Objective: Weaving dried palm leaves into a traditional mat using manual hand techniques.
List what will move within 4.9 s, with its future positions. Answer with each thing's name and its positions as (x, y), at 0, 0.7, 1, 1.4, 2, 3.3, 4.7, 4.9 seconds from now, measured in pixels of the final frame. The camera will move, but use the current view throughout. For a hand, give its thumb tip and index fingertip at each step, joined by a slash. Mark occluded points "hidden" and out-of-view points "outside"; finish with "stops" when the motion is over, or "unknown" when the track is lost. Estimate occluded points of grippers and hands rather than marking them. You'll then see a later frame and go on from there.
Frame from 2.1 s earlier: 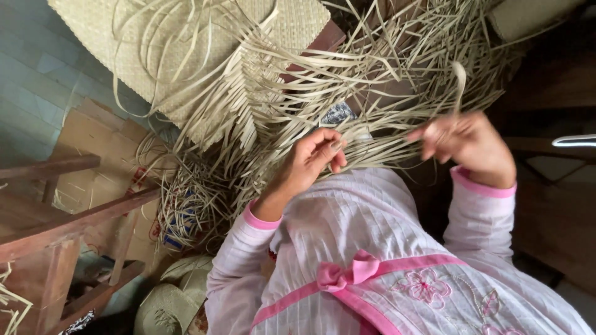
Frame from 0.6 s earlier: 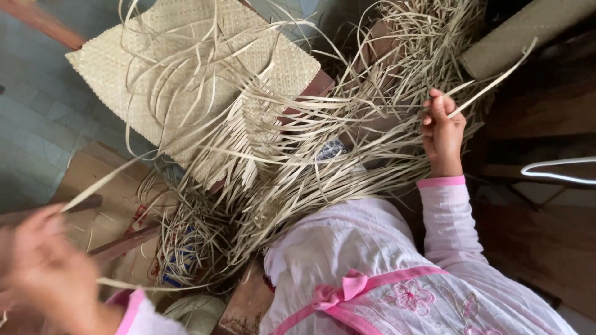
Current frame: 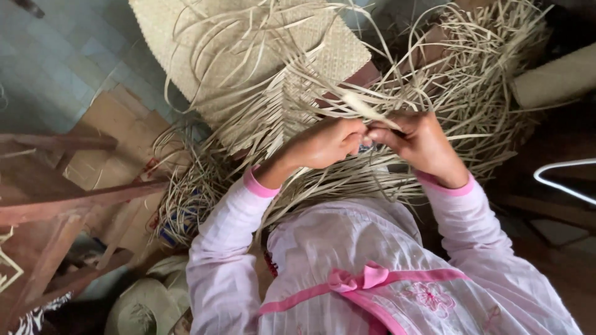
small bunch of dried palm strips: (371, 114) (396, 90) (405, 82) (354, 135) (519, 27) (354, 97) (367, 93) (375, 94)
left hand: (356, 135)/(359, 143) (220, 154)/(232, 157) (166, 131)/(150, 112) (300, 147)/(300, 151) (111, 141)/(111, 137) (261, 142)/(261, 134) (305, 168)/(304, 172) (294, 187)/(296, 195)

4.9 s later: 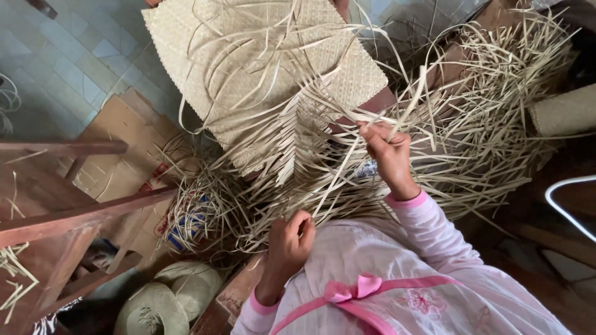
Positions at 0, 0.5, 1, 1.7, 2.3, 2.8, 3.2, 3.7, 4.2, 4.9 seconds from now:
small bunch of dried palm strips: (393, 130) (386, 130) (346, 142) (316, 146) (330, 144) (333, 154) (326, 158) (327, 155) (330, 154) (336, 143)
left hand: (307, 220)/(309, 229) (323, 189)/(330, 184) (282, 142)/(288, 140) (278, 147)/(288, 151) (314, 142)/(322, 138) (316, 154)/(320, 155) (315, 153)/(325, 155) (306, 151)/(317, 152) (319, 155)/(321, 155) (312, 148)/(316, 149)
right hand: (363, 131)/(359, 132) (355, 136)/(353, 131) (361, 153)/(348, 139) (338, 147)/(335, 147) (340, 155)/(336, 155) (346, 160)/(341, 159) (339, 161)/(335, 158) (342, 156)/(338, 156) (339, 157)/(334, 155) (350, 141)/(352, 139)

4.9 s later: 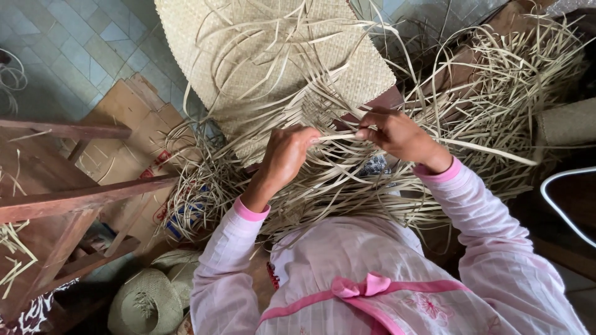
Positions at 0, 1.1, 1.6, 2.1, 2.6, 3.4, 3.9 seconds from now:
small bunch of dried palm strips: (343, 137) (330, 140) (332, 136) (333, 140) (334, 136) (338, 134) (330, 135)
left hand: (318, 141)/(322, 141) (314, 142)/(318, 145) (312, 135)/(321, 131) (320, 138)/(322, 141) (318, 138)/(320, 137) (310, 135)/(311, 137) (316, 138)/(315, 148)
right hand: (357, 136)/(358, 135) (339, 140)/(336, 141) (340, 137)/(338, 137) (340, 143)/(339, 141) (345, 141)/(341, 138) (352, 139)/(351, 129) (334, 137)/(330, 133)

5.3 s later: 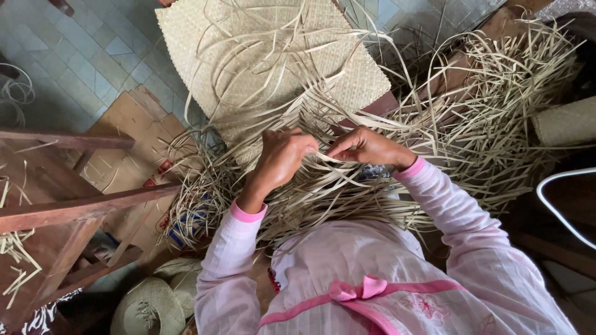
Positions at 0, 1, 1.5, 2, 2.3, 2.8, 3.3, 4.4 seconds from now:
small bunch of dried palm strips: (326, 157) (324, 139) (323, 142) (327, 105) (320, 78) stops
left hand: (313, 149)/(314, 154) (309, 139)/(309, 143) (305, 142)/(309, 141) (309, 102)/(314, 102) (303, 84)/(308, 81) (303, 84)/(305, 83) stops
right hand: (337, 162)/(324, 160) (335, 147)/(328, 147) (336, 154)/(330, 149) (339, 104)/(337, 101) (332, 74)/(329, 70) (327, 69)/(326, 68) (326, 74)/(324, 73) (330, 67)/(324, 70)

